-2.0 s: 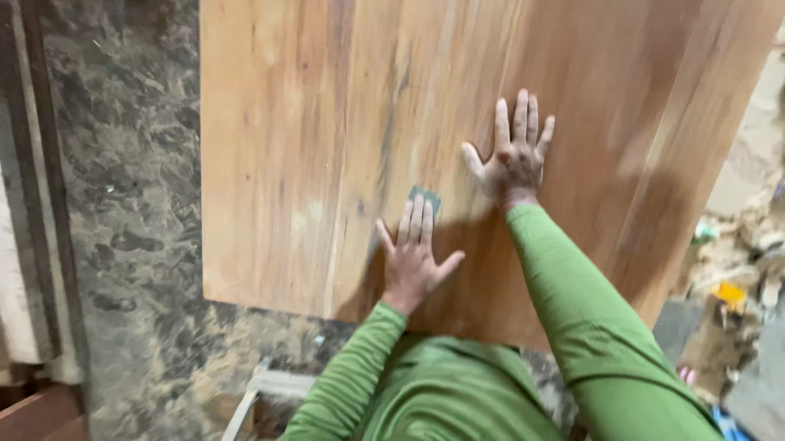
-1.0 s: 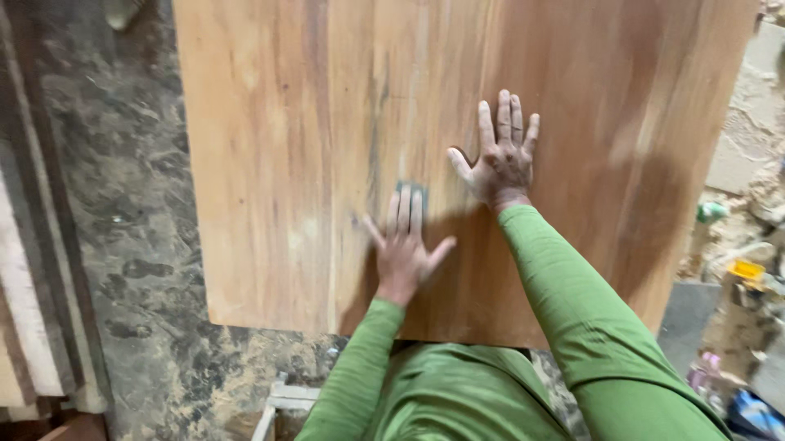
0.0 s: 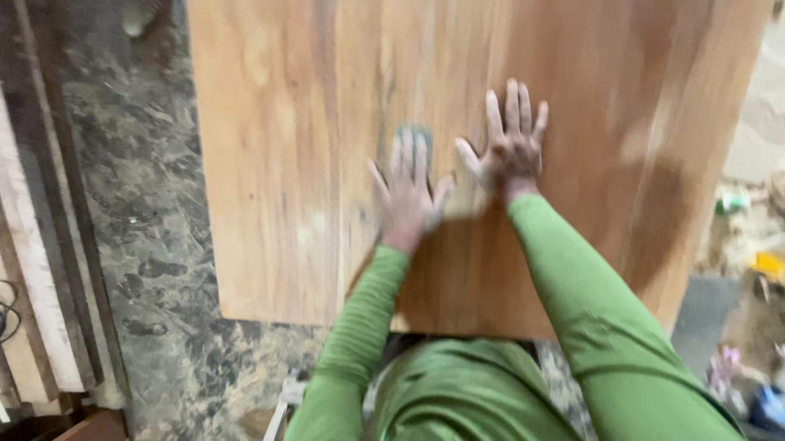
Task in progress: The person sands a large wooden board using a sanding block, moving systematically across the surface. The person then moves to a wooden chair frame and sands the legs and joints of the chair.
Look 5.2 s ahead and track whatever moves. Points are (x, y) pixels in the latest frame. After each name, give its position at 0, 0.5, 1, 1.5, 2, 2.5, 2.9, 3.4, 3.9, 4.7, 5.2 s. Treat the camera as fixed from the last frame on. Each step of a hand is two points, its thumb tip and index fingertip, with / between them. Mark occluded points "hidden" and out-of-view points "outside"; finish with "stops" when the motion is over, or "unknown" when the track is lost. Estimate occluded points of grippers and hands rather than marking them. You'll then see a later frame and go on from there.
gray-green sandpaper piece: (413, 140) (406, 143) (403, 134) (410, 201) (386, 291) outside outside outside outside outside outside
left hand: (450, 183)/(417, 142) (446, 193)/(408, 153) (446, 177)/(407, 135) (425, 228)/(417, 193) (396, 306)/(372, 278) outside outside outside outside outside outside
right hand: (459, 146)/(493, 96) (463, 153)/(497, 105) (459, 149)/(495, 99) (459, 151)/(497, 102) (449, 164)/(489, 127) outside outside outside outside outside outside

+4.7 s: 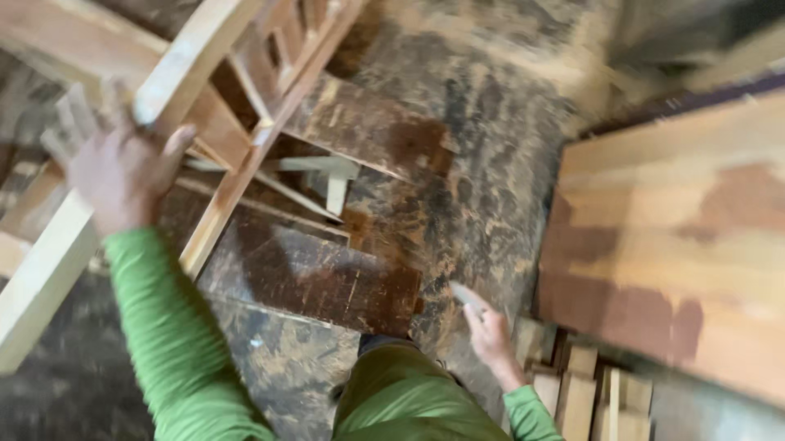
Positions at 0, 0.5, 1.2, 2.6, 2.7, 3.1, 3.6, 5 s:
gray-green sandpaper piece: (467, 298) (447, 192) (478, 40) outside outside outside outside outside
left hand: (194, 133)/(106, 79) (283, 120)/(235, 78) (434, 90)/(402, 78) outside outside outside outside outside
right hand: (471, 306)/(462, 290) (456, 200)/(439, 193) (488, 44)/(467, 37) outside outside outside outside outside

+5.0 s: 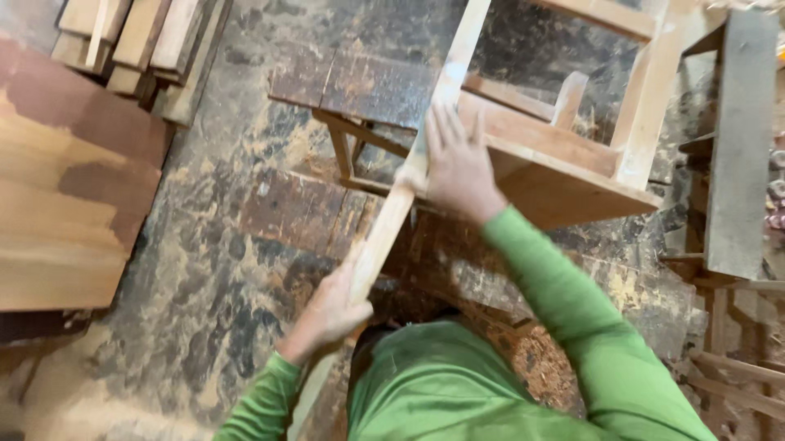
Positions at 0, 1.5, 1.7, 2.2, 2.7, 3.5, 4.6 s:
gray-green sandpaper piece: (433, 126) (465, 38) (451, 58) (438, 64) (440, 61) (447, 54) (670, 392)
left hand: (365, 303)/(357, 240) (422, 169)/(414, 129) (420, 162)/(410, 99) (421, 164)/(411, 103) (420, 160)/(411, 99) (423, 160)/(411, 103) (483, 194)/(469, 133)
right hand: (394, 190)/(425, 119) (418, 110)/(457, 48) (422, 102)/(462, 43) (413, 114)/(451, 45) (416, 109)/(453, 43) (444, 74)/(453, 58) (688, 408)/(682, 401)

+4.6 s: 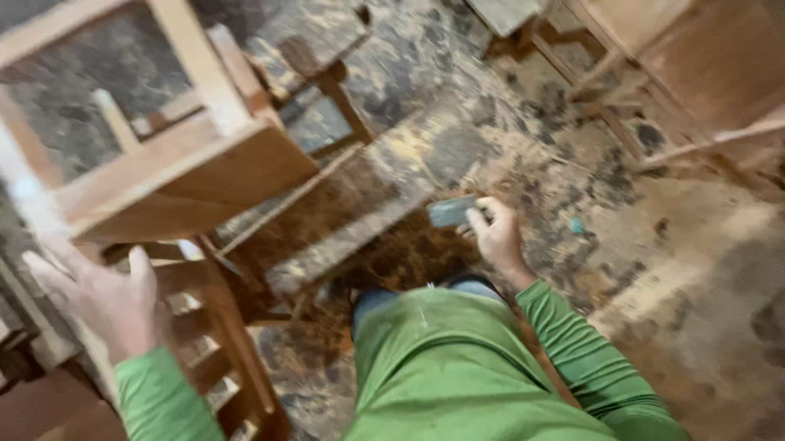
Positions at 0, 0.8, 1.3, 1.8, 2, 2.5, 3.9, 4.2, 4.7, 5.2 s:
gray-green sandpaper piece: (453, 212) (564, 116) outside outside outside outside hidden hidden hidden hidden
left hand: (139, 255)/(36, 247) (426, 103)/(399, 72) outside outside outside outside outside outside outside outside
right hand: (470, 211)/(466, 209) (594, 98)/(589, 98) outside outside outside outside outside outside outside outside

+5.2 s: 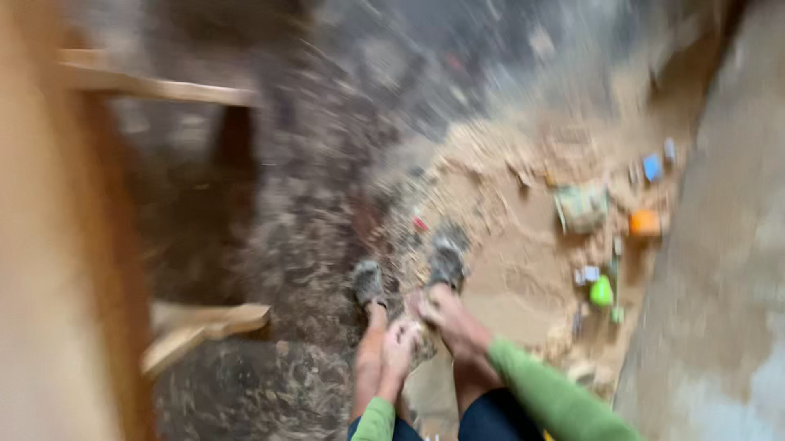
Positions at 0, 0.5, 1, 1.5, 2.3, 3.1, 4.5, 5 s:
reddish-brown sandpaper piece: (415, 306) outside outside outside outside outside outside outside
left hand: (413, 314)/(416, 310) outside outside outside outside outside outside outside
right hand: (419, 301)/(417, 292) outside outside outside outside outside outside outside

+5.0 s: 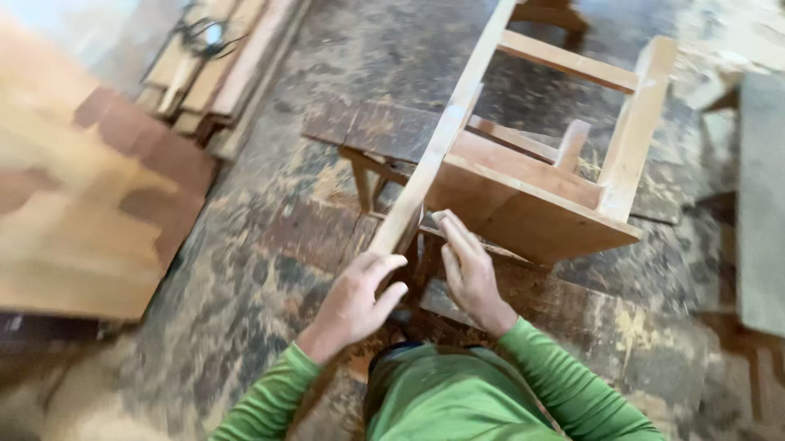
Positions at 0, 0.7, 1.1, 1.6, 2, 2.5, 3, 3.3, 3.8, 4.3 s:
reddish-brown sandpaper piece: (437, 219) (418, 143) (425, 142) (424, 135) (421, 142) (424, 135) (419, 150) (423, 140) (422, 141) (427, 133)
left hand: (400, 283)/(399, 256) (407, 223)/(407, 180) (405, 216)/(406, 165) (407, 207)/(403, 154) (404, 209)/(401, 157) (404, 211)/(401, 160) (404, 205)/(402, 155) (406, 203)/(402, 157) stops
right hand: (445, 246)/(442, 215) (384, 183)/(418, 143) (387, 191)/(420, 144) (382, 181)/(418, 138) (394, 182)/(419, 143) (415, 168)/(423, 138) (411, 186)/(415, 154) (419, 179)/(418, 143) (412, 179)/(415, 143) (418, 171)/(423, 133)

